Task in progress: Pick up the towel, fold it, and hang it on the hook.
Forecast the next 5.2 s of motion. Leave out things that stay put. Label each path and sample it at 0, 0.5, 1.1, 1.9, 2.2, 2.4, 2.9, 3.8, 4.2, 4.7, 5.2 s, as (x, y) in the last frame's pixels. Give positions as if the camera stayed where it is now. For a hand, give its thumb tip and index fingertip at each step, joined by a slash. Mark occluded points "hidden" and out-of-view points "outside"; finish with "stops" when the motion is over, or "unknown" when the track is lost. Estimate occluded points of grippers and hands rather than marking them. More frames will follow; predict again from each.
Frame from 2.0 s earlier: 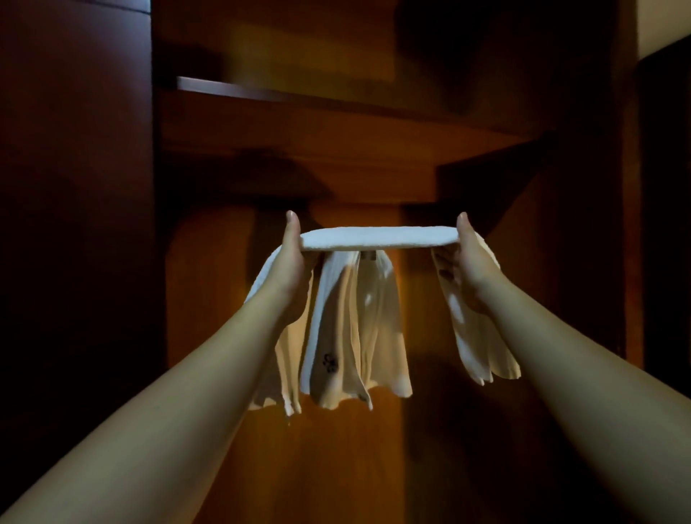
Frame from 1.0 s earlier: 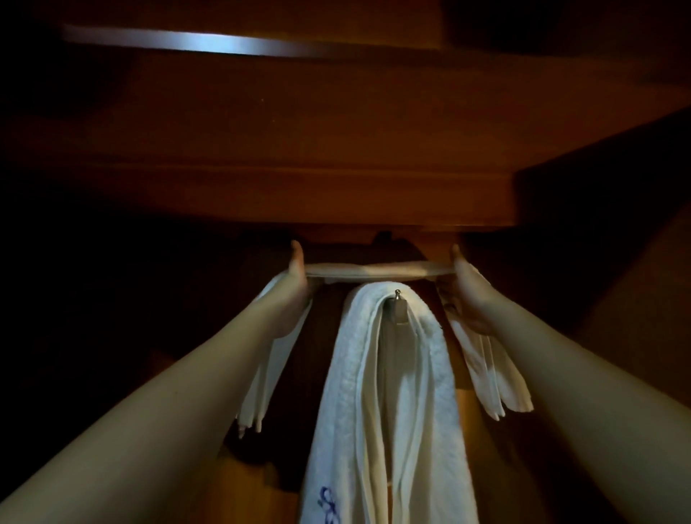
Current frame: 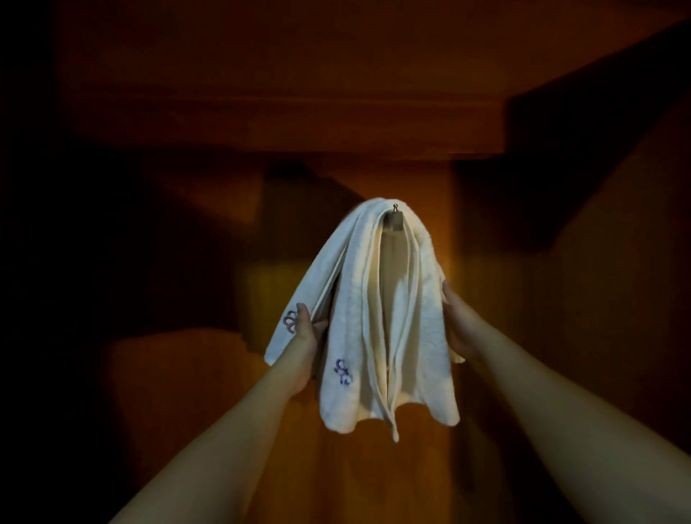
white towel with dark red flower: (329, 259) (211, 385) stops
left hand: (304, 299)/(340, 325) (313, 455)/(323, 455) outside unknown
right hand: (440, 278)/(416, 292) (472, 420)/(464, 446) outside unknown

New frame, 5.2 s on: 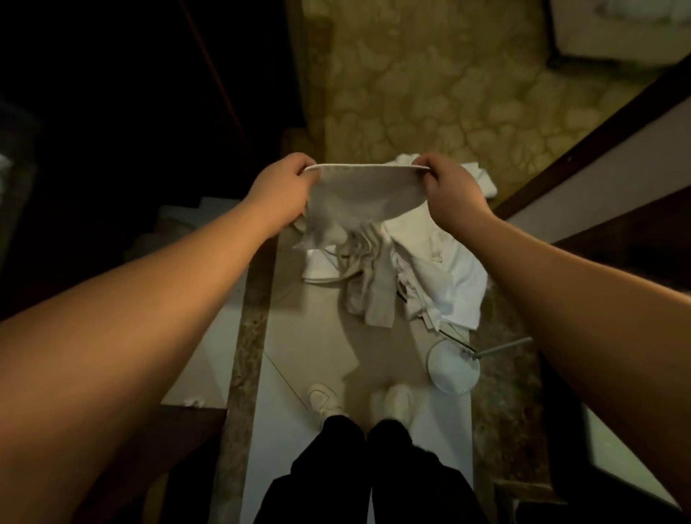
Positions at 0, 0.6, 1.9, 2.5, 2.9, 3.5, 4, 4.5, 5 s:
white towel with pink flower: (362, 211) (306, 353) hidden hidden hidden hidden hidden hidden hidden
left hand: (316, 164)/(321, 170) (50, 520)/(130, 469) unknown
right hand: (429, 170)/(413, 165) (446, 335)/(443, 353) unknown

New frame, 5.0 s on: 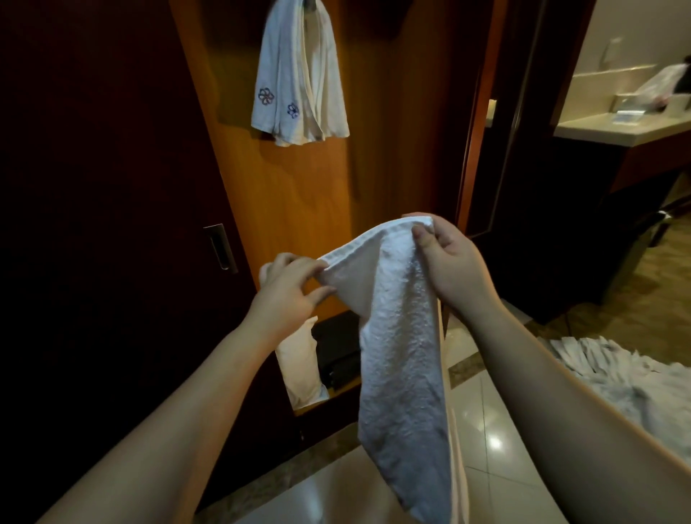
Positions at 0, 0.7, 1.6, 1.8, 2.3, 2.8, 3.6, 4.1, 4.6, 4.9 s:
white towel with pink flower: (402, 357) (385, 322) (368, 338) (351, 333) (371, 348) (376, 360) (374, 365) (392, 374) (405, 342) (410, 319)
left hand: (334, 284)/(329, 261) (316, 238)/(312, 219) (302, 216)/(315, 205) (292, 200)/(314, 199) (310, 233)/(324, 243) (354, 267)/(371, 268) (365, 268)/(382, 279) (327, 228)/(380, 255) (398, 251)/(399, 248) (380, 221)/(392, 222)
right hand: (413, 223)/(399, 217) (453, 193)/(436, 198) (419, 223)/(391, 233) (422, 200)/(385, 211) (398, 219)/(388, 236) (384, 257)/(358, 276) (354, 324)/(368, 241) (381, 278)/(371, 260) (426, 202)/(399, 216) (423, 187)/(430, 230)

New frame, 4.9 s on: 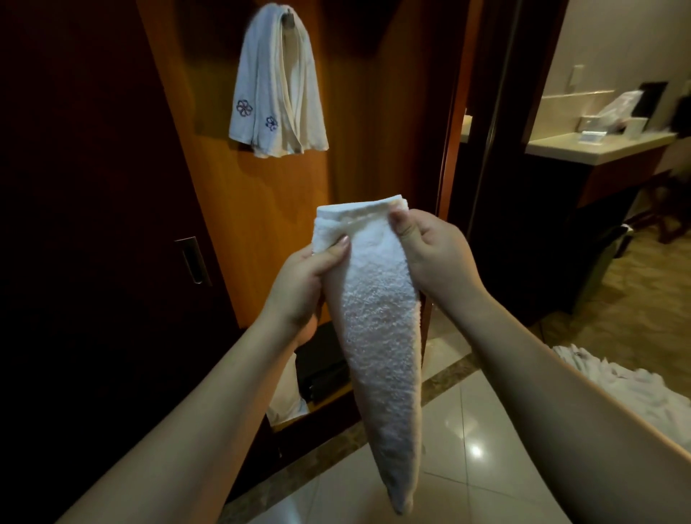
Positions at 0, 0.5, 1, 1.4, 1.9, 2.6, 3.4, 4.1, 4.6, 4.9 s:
white towel with pink flower: (380, 340) (371, 324) (336, 295) (347, 277) (338, 278) (361, 268) (366, 179) (373, 139) (381, 144) (383, 161)
left hand: (350, 242)/(363, 242) (358, 234)/(360, 229) (317, 197)/(321, 201) (329, 178)/(329, 182) (330, 161)/(323, 166) (305, 184)/(327, 209) (365, 249)/(343, 198) (328, 259)/(338, 250) (288, 291)/(300, 281) (262, 302)/(267, 298)
right hand: (392, 208)/(401, 250) (404, 222)/(363, 239) (351, 314)/(338, 306) (356, 306)/(337, 295) (367, 295)/(328, 305) (381, 229)/(340, 249) (372, 141)/(358, 180) (396, 97)/(400, 128) (406, 107)/(418, 125) (419, 127)/(420, 148)

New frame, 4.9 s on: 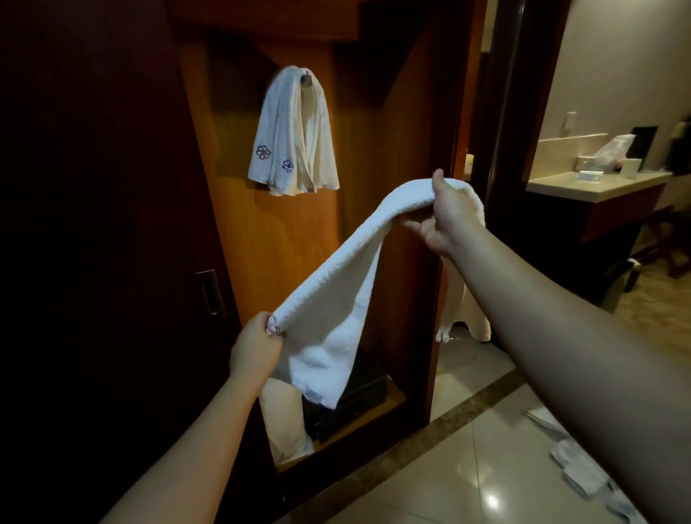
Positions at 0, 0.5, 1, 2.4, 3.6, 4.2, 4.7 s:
white towel with pink flower: (394, 203) (401, 198) (394, 226) (387, 209) (389, 135) (326, 98) (314, 76)
left hand: (278, 333)/(283, 329) (261, 315)/(269, 305) (228, 300)/(223, 287) (298, 374)/(287, 345) (312, 171)/(342, 181) (273, 108)/(299, 115) (258, 67)/(298, 81)
right hand: (426, 174)/(427, 192) (454, 178)/(437, 193) (462, 200)/(447, 213) (438, 188)/(436, 210) (453, 119)/(415, 137) (383, 103)/(389, 125) (365, 80)/(368, 97)

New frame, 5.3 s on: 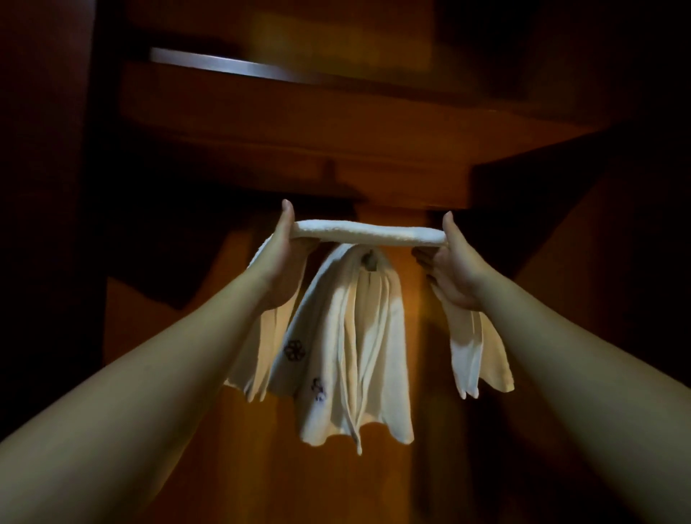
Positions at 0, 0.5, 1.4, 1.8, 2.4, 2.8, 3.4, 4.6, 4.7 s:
white towel with pink flower: (367, 233) (354, 229) (345, 240) (336, 256) (300, 301) (300, 301) hidden hidden hidden
left hand: (294, 206)/(338, 231) (300, 206)/(331, 228) (285, 271)/(315, 284) (258, 366)/(288, 374) (311, 519)/(315, 517) outside unknown
right hand: (443, 214)/(421, 239) (410, 212)/(387, 241) (406, 272)/(376, 282) (424, 343)/(399, 367) outside/(434, 521) outside unknown

